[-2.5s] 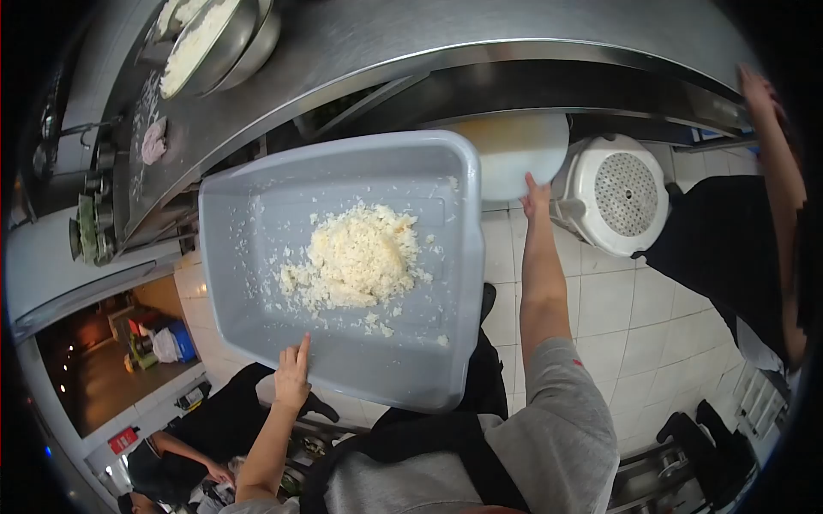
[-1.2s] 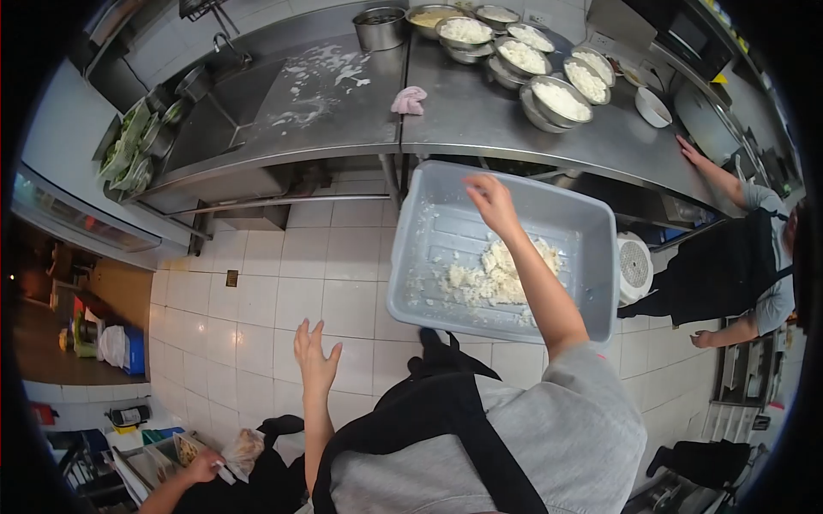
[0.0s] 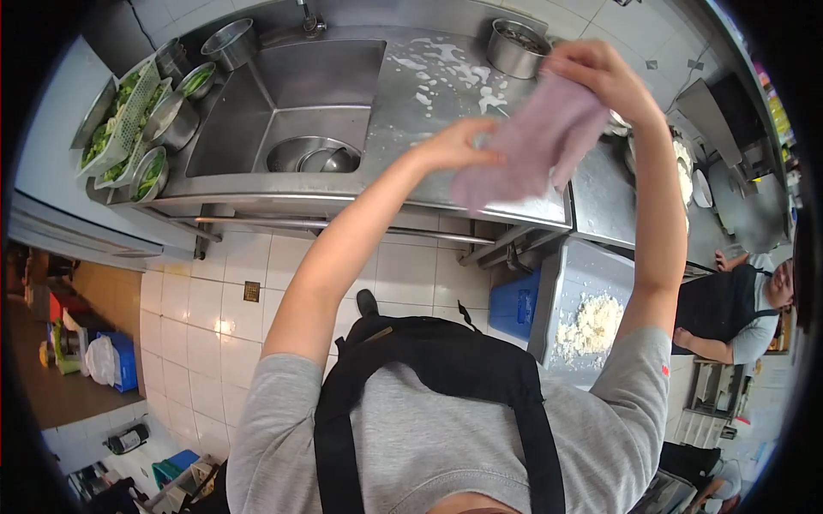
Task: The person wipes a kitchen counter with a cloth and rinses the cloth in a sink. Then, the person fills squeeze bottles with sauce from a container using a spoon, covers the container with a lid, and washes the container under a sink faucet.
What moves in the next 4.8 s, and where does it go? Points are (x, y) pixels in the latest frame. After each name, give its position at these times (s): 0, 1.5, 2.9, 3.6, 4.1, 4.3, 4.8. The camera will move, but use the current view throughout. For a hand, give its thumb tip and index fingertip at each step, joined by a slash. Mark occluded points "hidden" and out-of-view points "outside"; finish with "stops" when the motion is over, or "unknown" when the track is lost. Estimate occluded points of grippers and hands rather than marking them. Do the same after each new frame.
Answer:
light purple cloth: (540, 141) (454, 115) (452, 187) (371, 130) (317, 97) (318, 105) (324, 82)
left hand: (502, 163)/(507, 126) (400, 106)/(411, 94) (376, 172)/(375, 175) (343, 110)/(349, 114) (295, 69)/(300, 72) (297, 61)/(303, 67) (310, 38)/(317, 40)
right hand: (554, 62)/(557, 70) (449, 40)/(464, 41) (477, 122)/(478, 118) (377, 73)/(382, 60) (332, 61)/(333, 56) (328, 35)/(334, 28) (325, 19)/(326, 16)

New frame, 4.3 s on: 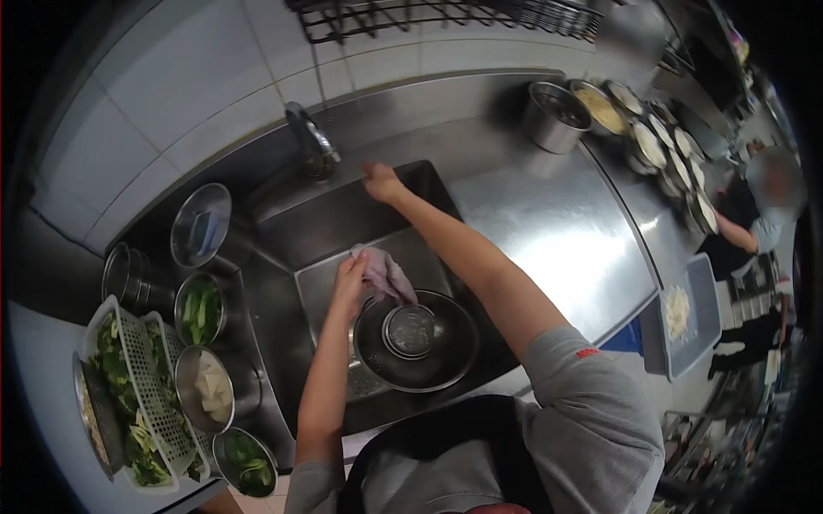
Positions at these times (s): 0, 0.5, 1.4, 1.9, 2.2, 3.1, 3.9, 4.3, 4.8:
light purple cloth: (386, 274) (372, 231) (371, 238) (370, 207) (380, 186) (358, 201) (373, 242) (374, 291) (388, 331)
left hand: (364, 250)/(371, 252) (349, 199)/(356, 198) (382, 192)/(380, 185) (361, 196)/(363, 183) (390, 213)/(381, 193) (329, 181)/(359, 175) (382, 202)/(389, 214) (397, 232)/(381, 262) (393, 291)/(380, 292)
right hand: (361, 180)/(358, 165) (346, 158)/(341, 151) (339, 172)/(341, 170) (361, 215)/(360, 196) (391, 130)/(395, 132) (352, 211)/(368, 188) (349, 272)/(352, 267) (357, 315)/(363, 310) (351, 361)/(358, 352)

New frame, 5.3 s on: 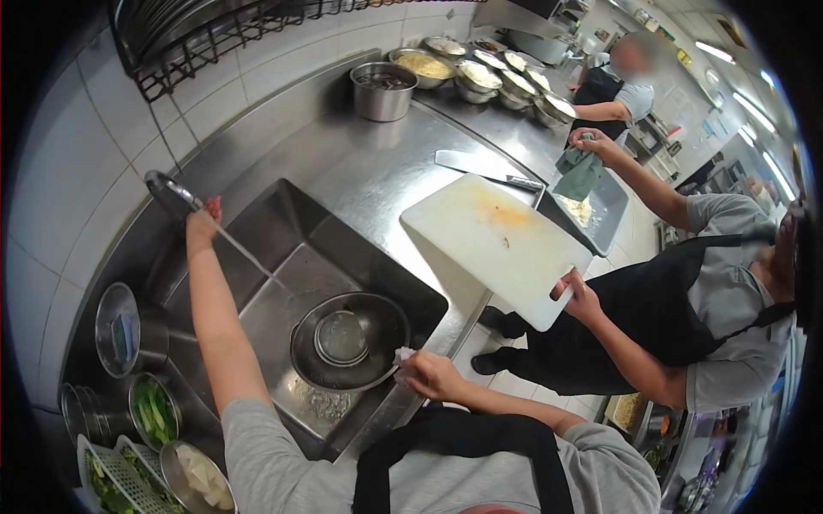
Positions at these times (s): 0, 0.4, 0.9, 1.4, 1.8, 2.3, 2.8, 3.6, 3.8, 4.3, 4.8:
gray plastic tub with rice: (589, 211) (589, 211) (589, 211) (589, 211) (589, 211) (589, 211) (581, 199) (572, 191) (573, 185) stops
light purple cloth: (405, 357) (418, 368) (565, 458) (630, 409) (658, 362) (655, 309) (618, 235) (618, 223) (630, 199) (624, 181) (568, 133)
left hand: (196, 194)/(213, 192) (254, 249)/(253, 248) (515, 438)/(512, 432) (638, 392)/(634, 390) (666, 353)/(662, 353) (590, 274)/(580, 282) (543, 243)/(542, 248) (570, 229)/(558, 232) (604, 225)/(589, 224) (616, 175)/(599, 165) (615, 87)/(601, 62)
right hand: (408, 376)/(406, 360) (424, 374)/(423, 364) (575, 432)/(575, 429) (635, 409)/(635, 404) (655, 366)/(657, 361) (662, 295)/(655, 296) (619, 214)/(621, 216) (611, 209)/(611, 201) (628, 190)/(623, 188) (635, 191)/(629, 164) (569, 139)/(568, 120)

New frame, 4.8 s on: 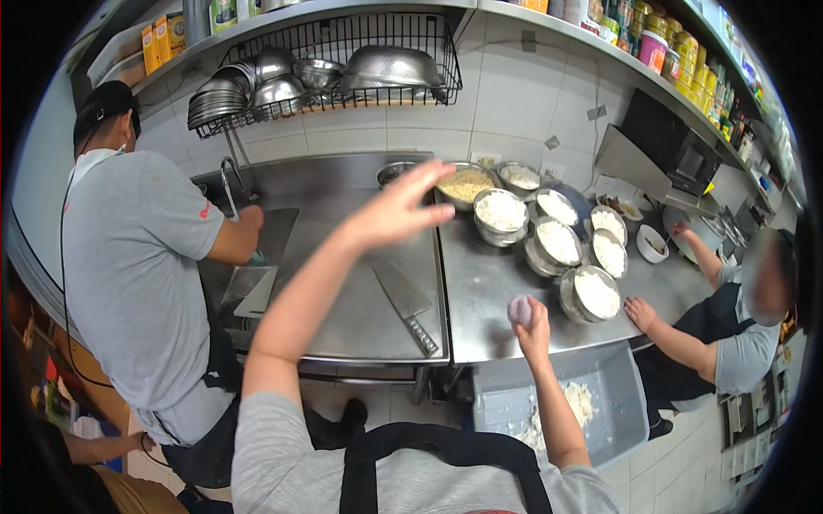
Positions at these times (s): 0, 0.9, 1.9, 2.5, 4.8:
red-lidded sauce jar: hidden hidden hidden (488, 226) (494, 285)
left hand: (451, 209)/(452, 165) outside outside (503, 206)/(499, 174) outside
right hand: (519, 321)/(531, 294) (504, 306)/(512, 298) (506, 304)/(513, 297) (506, 306)/(513, 298) (471, 102)/(485, 89)

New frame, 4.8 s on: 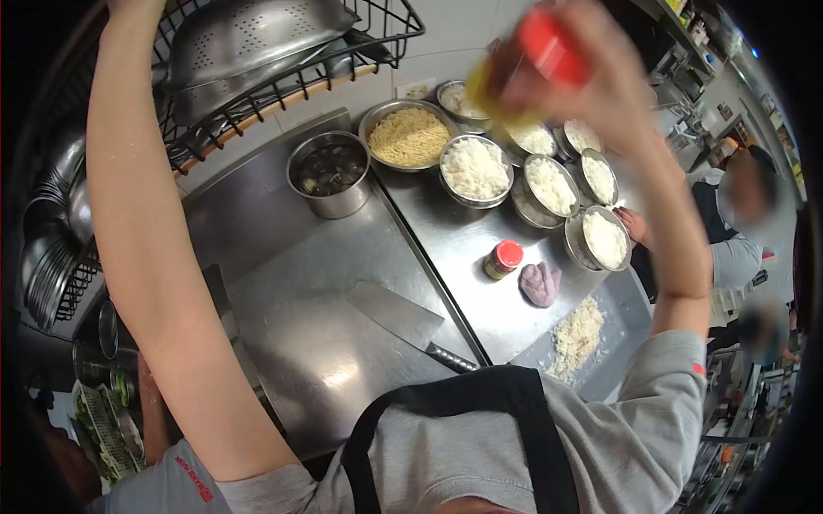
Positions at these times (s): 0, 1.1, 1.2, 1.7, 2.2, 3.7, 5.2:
red-lidded sauce jar: (527, 67) (502, 262) stops

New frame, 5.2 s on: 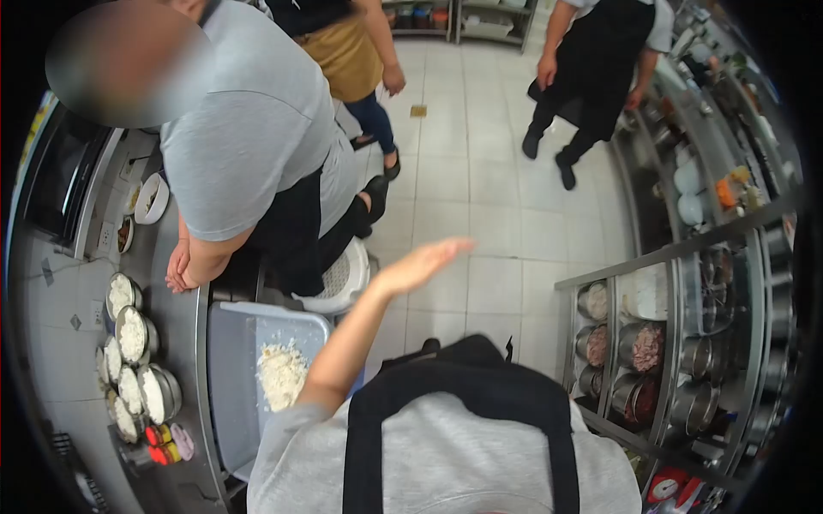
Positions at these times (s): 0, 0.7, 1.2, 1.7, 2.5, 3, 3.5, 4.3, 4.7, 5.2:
left hand: (454, 250)/(468, 247) (396, 234)/(385, 244) (422, 81)/(417, 86) (406, 61)/(400, 66) (376, 8)/(372, 11) outside/(364, 2) outside outside outside/(366, 4) (374, 16)/(369, 19)
right hand: (546, 391)/(548, 398) (510, 122)/(512, 122) (523, 116)/(528, 120) (514, 77)/(520, 82) outside outside outside outside (437, 17)/(438, 19) (441, 25)/(442, 27)

